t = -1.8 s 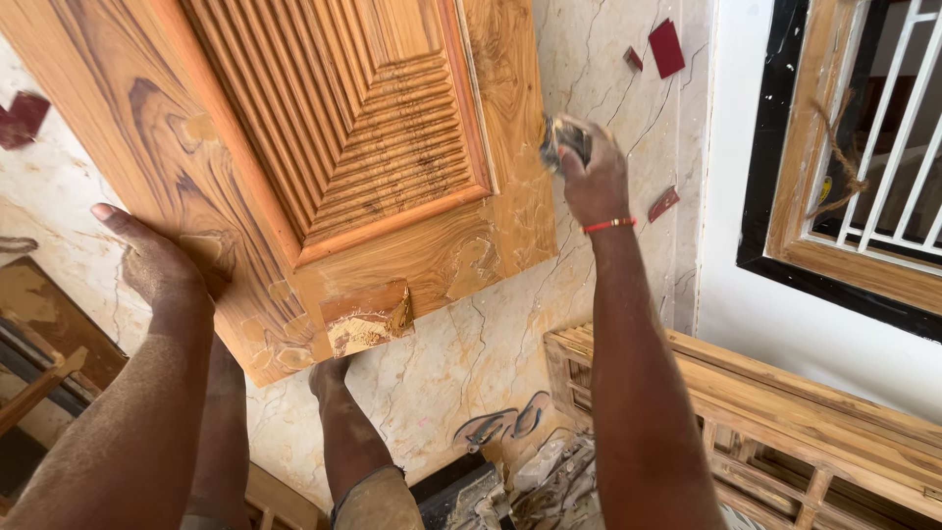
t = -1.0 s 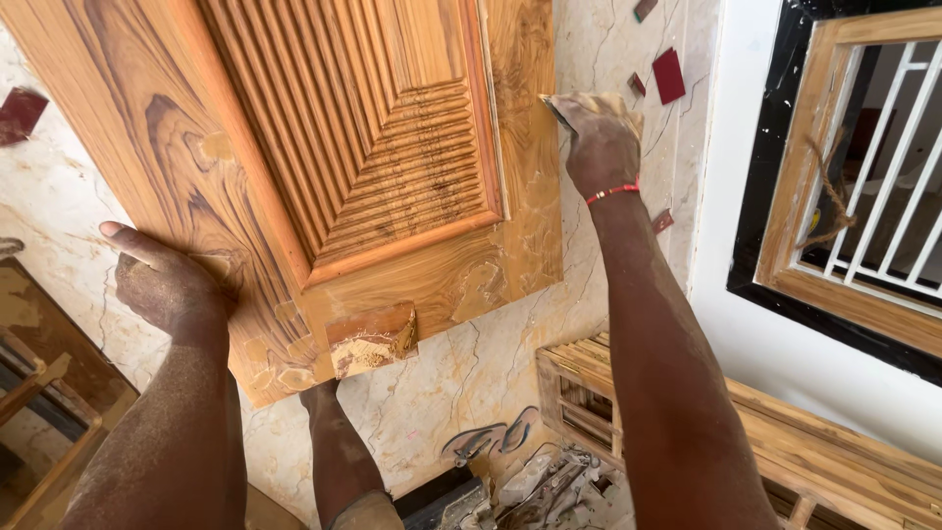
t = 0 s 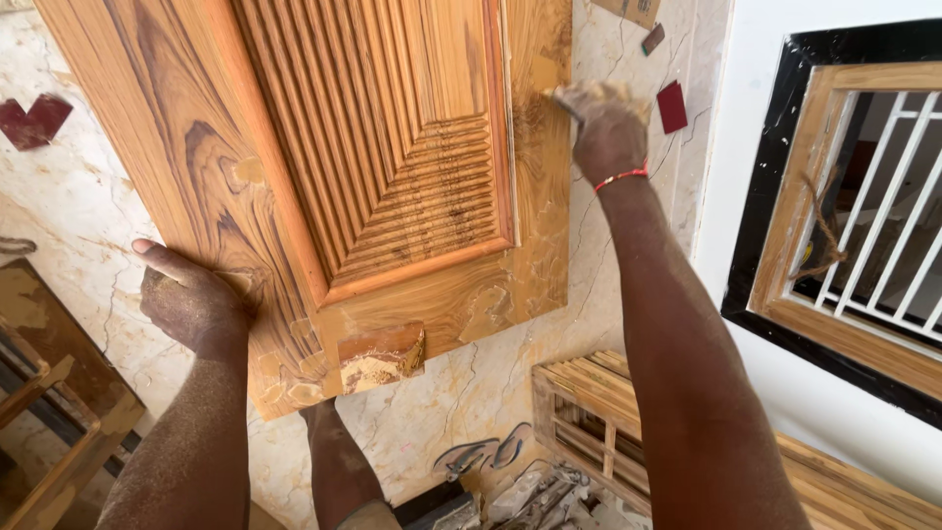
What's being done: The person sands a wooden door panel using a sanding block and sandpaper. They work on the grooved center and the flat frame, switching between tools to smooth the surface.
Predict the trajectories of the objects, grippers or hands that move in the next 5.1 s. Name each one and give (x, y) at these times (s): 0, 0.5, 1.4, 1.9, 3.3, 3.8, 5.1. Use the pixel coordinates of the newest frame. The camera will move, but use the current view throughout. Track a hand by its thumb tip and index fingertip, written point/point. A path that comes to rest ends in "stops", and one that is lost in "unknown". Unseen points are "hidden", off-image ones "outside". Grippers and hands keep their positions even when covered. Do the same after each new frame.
dark metal putty scraper blade: (568, 105) (586, 71) (578, 100) (556, 104) (568, 165) (573, 238) (481, 297)
right hand: (596, 112)/(557, 88) (614, 84)/(586, 62) (616, 107)/(559, 90) (590, 112)/(545, 93) (591, 167)/(550, 154) (578, 248)/(565, 229) (426, 406)/(433, 383)

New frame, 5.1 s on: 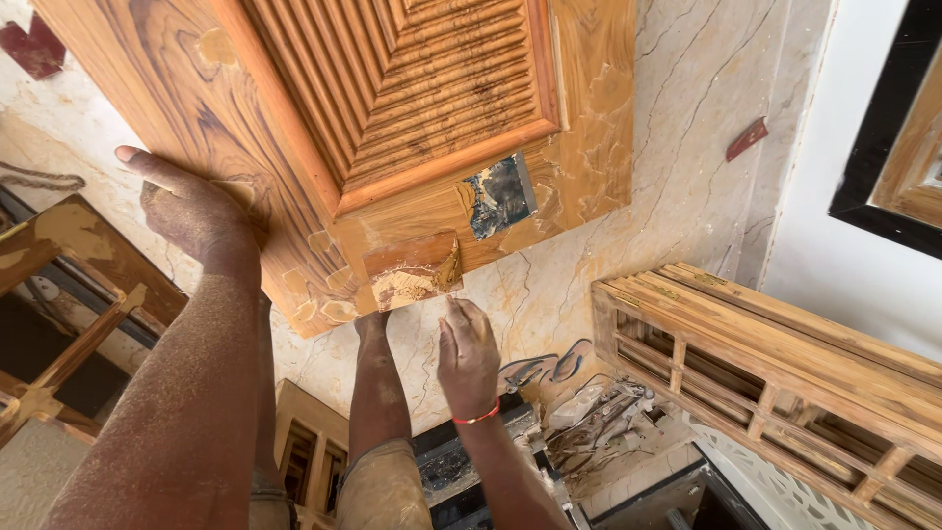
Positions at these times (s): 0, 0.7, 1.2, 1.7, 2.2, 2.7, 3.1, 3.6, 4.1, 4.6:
left hand: (109, 145)/(175, 158) (107, 149)/(176, 164) (107, 147)/(182, 161) (105, 143)/(176, 156) (108, 141)/(172, 155) (110, 145)/(173, 158) (108, 146)/(170, 160) (108, 145)/(174, 157) (111, 163)/(188, 188) (113, 154)/(194, 165)
right hand: (444, 322)/(451, 297) (407, 304)/(423, 271) (535, 193)/(524, 174) (537, 165)/(534, 136) (545, 165)/(547, 132) (577, 126)/(571, 96) (563, 111)/(562, 83) (565, 108)/(563, 80) (397, 240)/(383, 204) (370, 244)/(362, 201)

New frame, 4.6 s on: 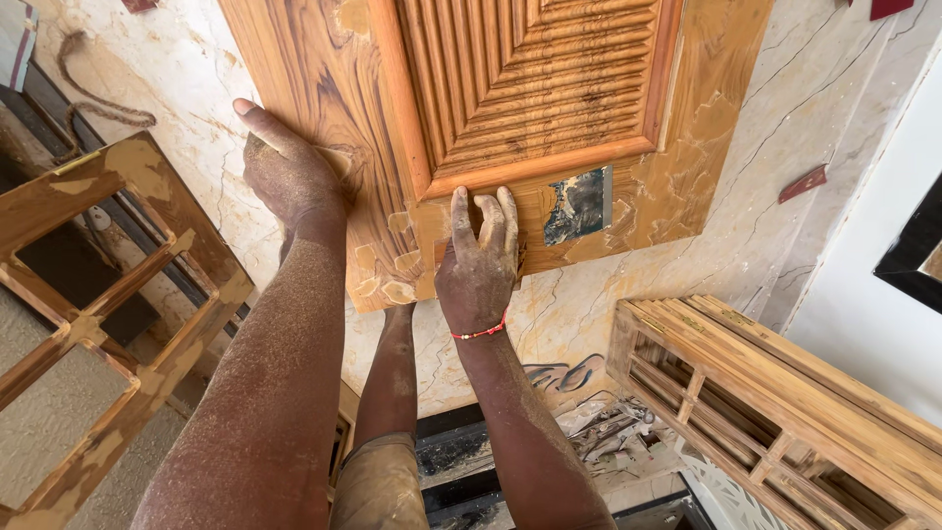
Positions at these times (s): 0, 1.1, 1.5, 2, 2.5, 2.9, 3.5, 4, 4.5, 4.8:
left hand: (235, 102)/(291, 125) (232, 96)/(296, 116) (233, 96)/(298, 117) (232, 94)/(296, 115) (233, 95)/(299, 113) (236, 98)/(302, 118) (227, 96)/(304, 118) (232, 95)/(301, 116) (237, 98)/(310, 122) (234, 91)/(300, 115)
right hand: (455, 234)/(460, 191) (418, 207)/(415, 154) (427, 208)/(421, 160) (450, 221)/(432, 180) (443, 218)/(431, 177) (452, 227)/(428, 187) (438, 228)/(420, 186) (442, 223)/(409, 196) stops

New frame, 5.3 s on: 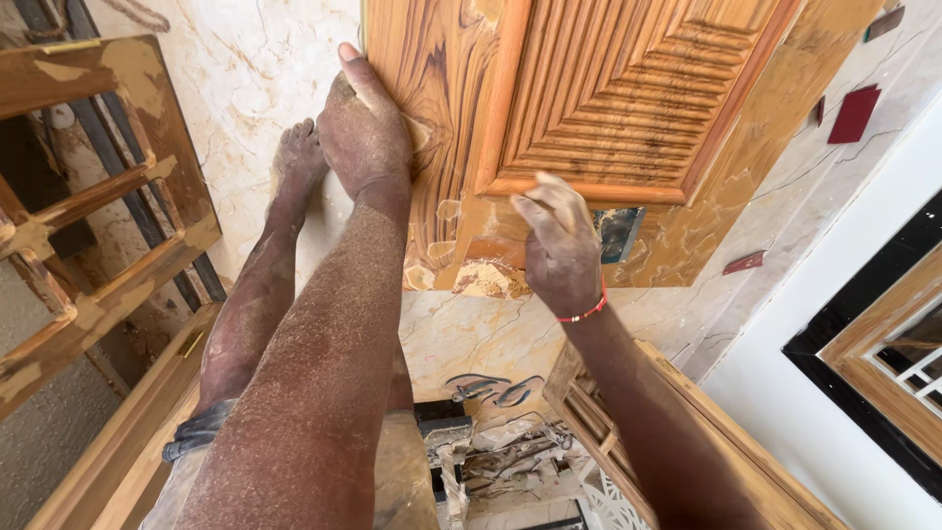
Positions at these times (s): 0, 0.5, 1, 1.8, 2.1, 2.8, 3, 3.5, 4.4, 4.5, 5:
right hand: (535, 222)/(517, 200) (575, 218)/(574, 183) (556, 195)/(570, 169) (577, 192)/(570, 164) (598, 198)/(588, 173) (594, 183)/(583, 156) (600, 178)/(589, 150) (673, 47)/outside (683, 30)/outside (680, 33)/outside (652, 46)/outside

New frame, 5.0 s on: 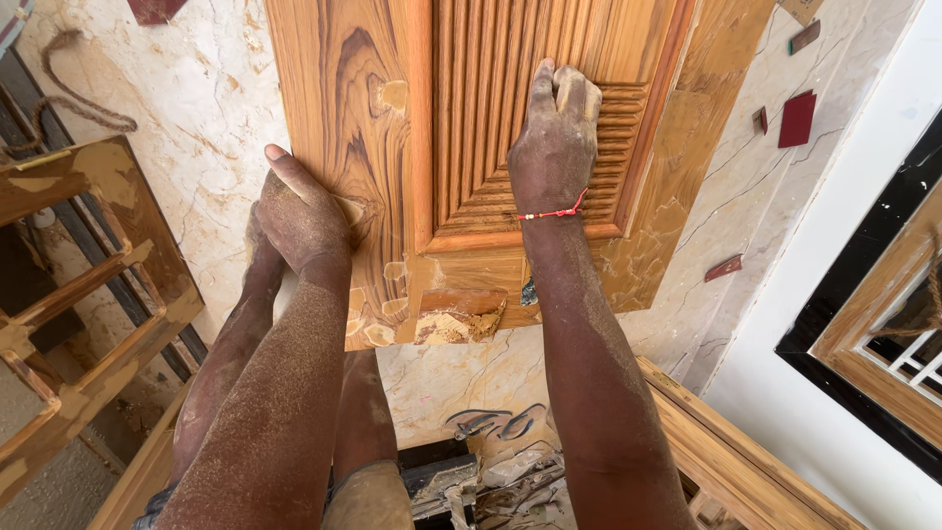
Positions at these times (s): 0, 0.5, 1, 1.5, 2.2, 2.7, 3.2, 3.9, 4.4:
left hand: (270, 147)/(315, 178) (266, 146)/(310, 174) (267, 147)/(313, 176) (267, 145)/(309, 170) (264, 137)/(307, 174) (259, 136)/(305, 179) (252, 129)/(300, 181) (267, 136)/(301, 171) (264, 144)/(301, 185)
right hand: (547, 111)/(549, 70) (565, 98)/(548, 59) (555, 96)/(539, 71) (564, 96)/(545, 60) outside (503, 43)/(474, 22) (520, 192)/(507, 174) outside outside

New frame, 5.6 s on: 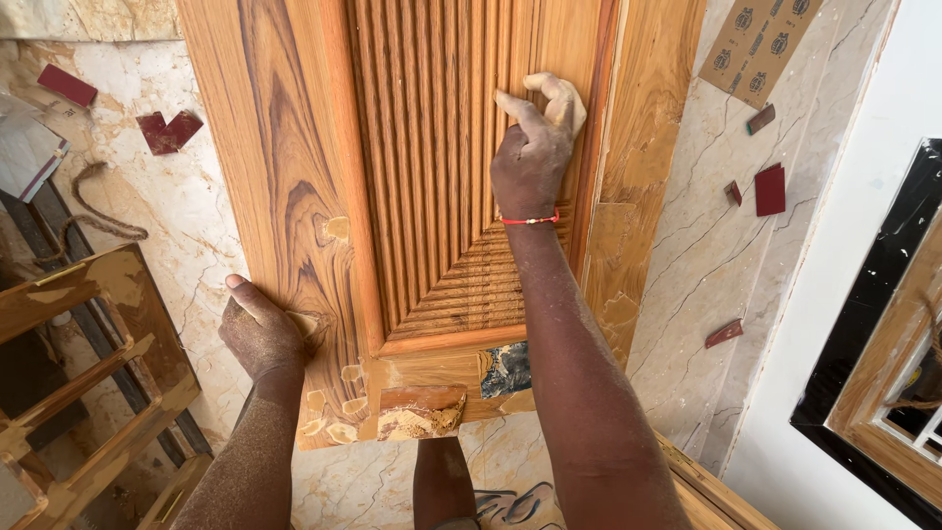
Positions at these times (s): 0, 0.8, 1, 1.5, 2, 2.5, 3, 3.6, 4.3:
right hand: (524, 125)/(500, 99) (518, 124)/(498, 90) (525, 129)/(502, 101) (488, 262)/(462, 231) (570, 328)/(559, 300) (564, 284)/(550, 251) (586, 298)/(568, 279) (545, 327)/(533, 295) (534, 329)/(527, 297)

